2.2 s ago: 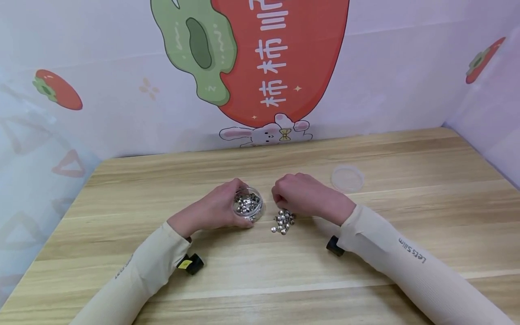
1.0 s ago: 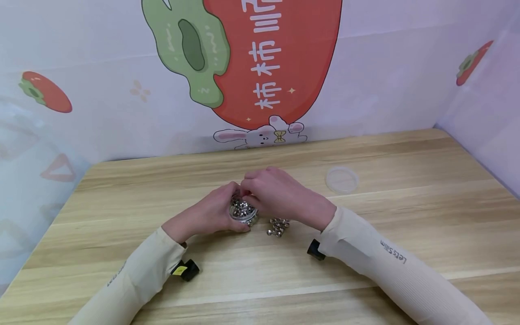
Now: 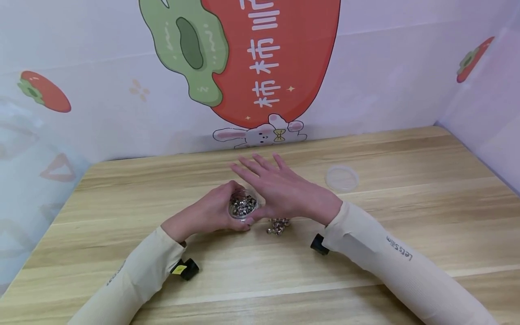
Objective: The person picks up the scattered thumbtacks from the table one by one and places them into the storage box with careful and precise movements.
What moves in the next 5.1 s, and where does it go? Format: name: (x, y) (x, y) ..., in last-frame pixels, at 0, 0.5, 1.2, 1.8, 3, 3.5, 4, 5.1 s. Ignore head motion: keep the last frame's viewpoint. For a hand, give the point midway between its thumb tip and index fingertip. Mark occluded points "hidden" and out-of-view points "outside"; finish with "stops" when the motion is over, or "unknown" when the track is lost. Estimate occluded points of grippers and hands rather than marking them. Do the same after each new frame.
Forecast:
silver thumbtack: hidden hidden (287, 214) (286, 215) (242, 200) hidden hidden hidden
right hand: (235, 195) (272, 195) (286, 218) (287, 216) (242, 201) (232, 196) (234, 196) (272, 197)

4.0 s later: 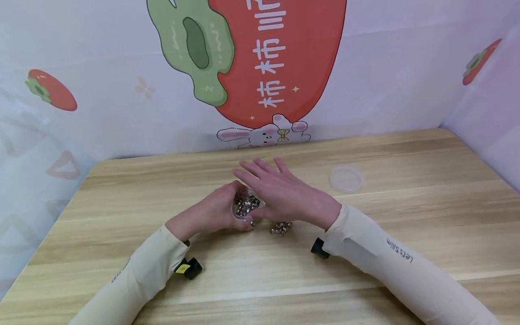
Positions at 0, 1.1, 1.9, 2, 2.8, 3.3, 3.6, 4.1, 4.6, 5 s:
silver thumbtack: hidden hidden (287, 214) (287, 215) (287, 200) (282, 197) (252, 199) hidden hidden hidden
right hand: (237, 196) (276, 197) (285, 216) (285, 217) (286, 203) (279, 201) (252, 201) (239, 202) (234, 198) (239, 197)

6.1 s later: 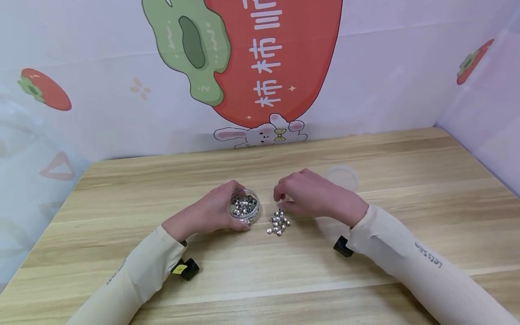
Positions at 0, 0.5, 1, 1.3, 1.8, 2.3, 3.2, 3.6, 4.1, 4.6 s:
silver thumbtack: (279, 210) (279, 210) (275, 202) (249, 196) hidden hidden hidden hidden hidden hidden
silver thumbtack: hidden hidden hidden hidden hidden hidden (278, 214) (278, 214) (278, 212) (278, 198)
right hand: (275, 206) (279, 211) (273, 203) (250, 200) (239, 197) (236, 195) (256, 189) (272, 206) (278, 213) (279, 199)

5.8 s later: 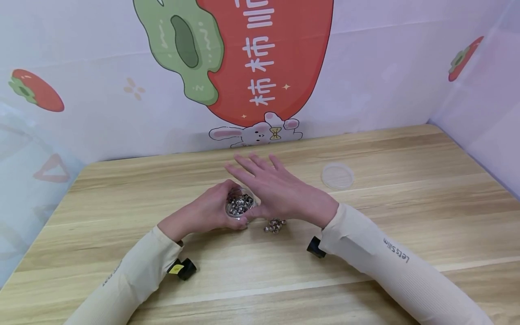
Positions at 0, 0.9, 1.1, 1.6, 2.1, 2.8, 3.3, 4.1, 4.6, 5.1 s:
silver thumbtack: hidden (271, 214) (271, 213) (270, 201) (250, 195) hidden hidden hidden hidden hidden
right hand: (231, 194) (266, 211) (269, 212) (270, 203) (249, 198) (227, 194) (228, 200) (260, 205) (282, 220) (283, 219)

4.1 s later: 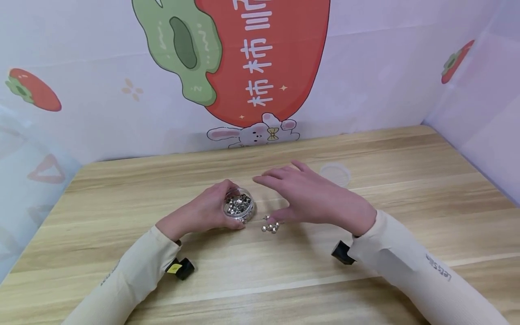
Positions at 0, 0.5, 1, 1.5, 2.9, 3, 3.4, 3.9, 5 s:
silver thumbtack: hidden (280, 218) (279, 218) (271, 204) hidden hidden hidden hidden hidden
right hand: (258, 204) (280, 219) (281, 218) (270, 205) (256, 198) (260, 198) (272, 213) (276, 218) (229, 193)

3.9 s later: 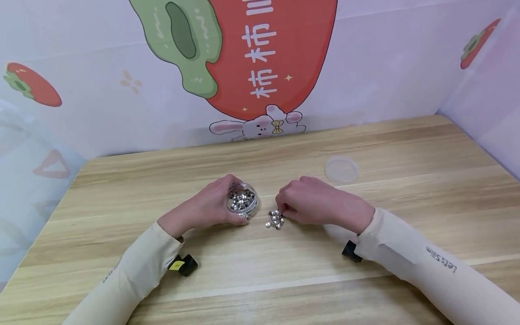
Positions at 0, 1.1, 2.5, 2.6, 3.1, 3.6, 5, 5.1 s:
silver thumbtack: hidden hidden (280, 210) (280, 210) (279, 210) (279, 194) hidden hidden
right hand: (280, 216) (231, 190) (265, 199) (267, 202) (277, 211) (278, 197) (225, 192) unknown

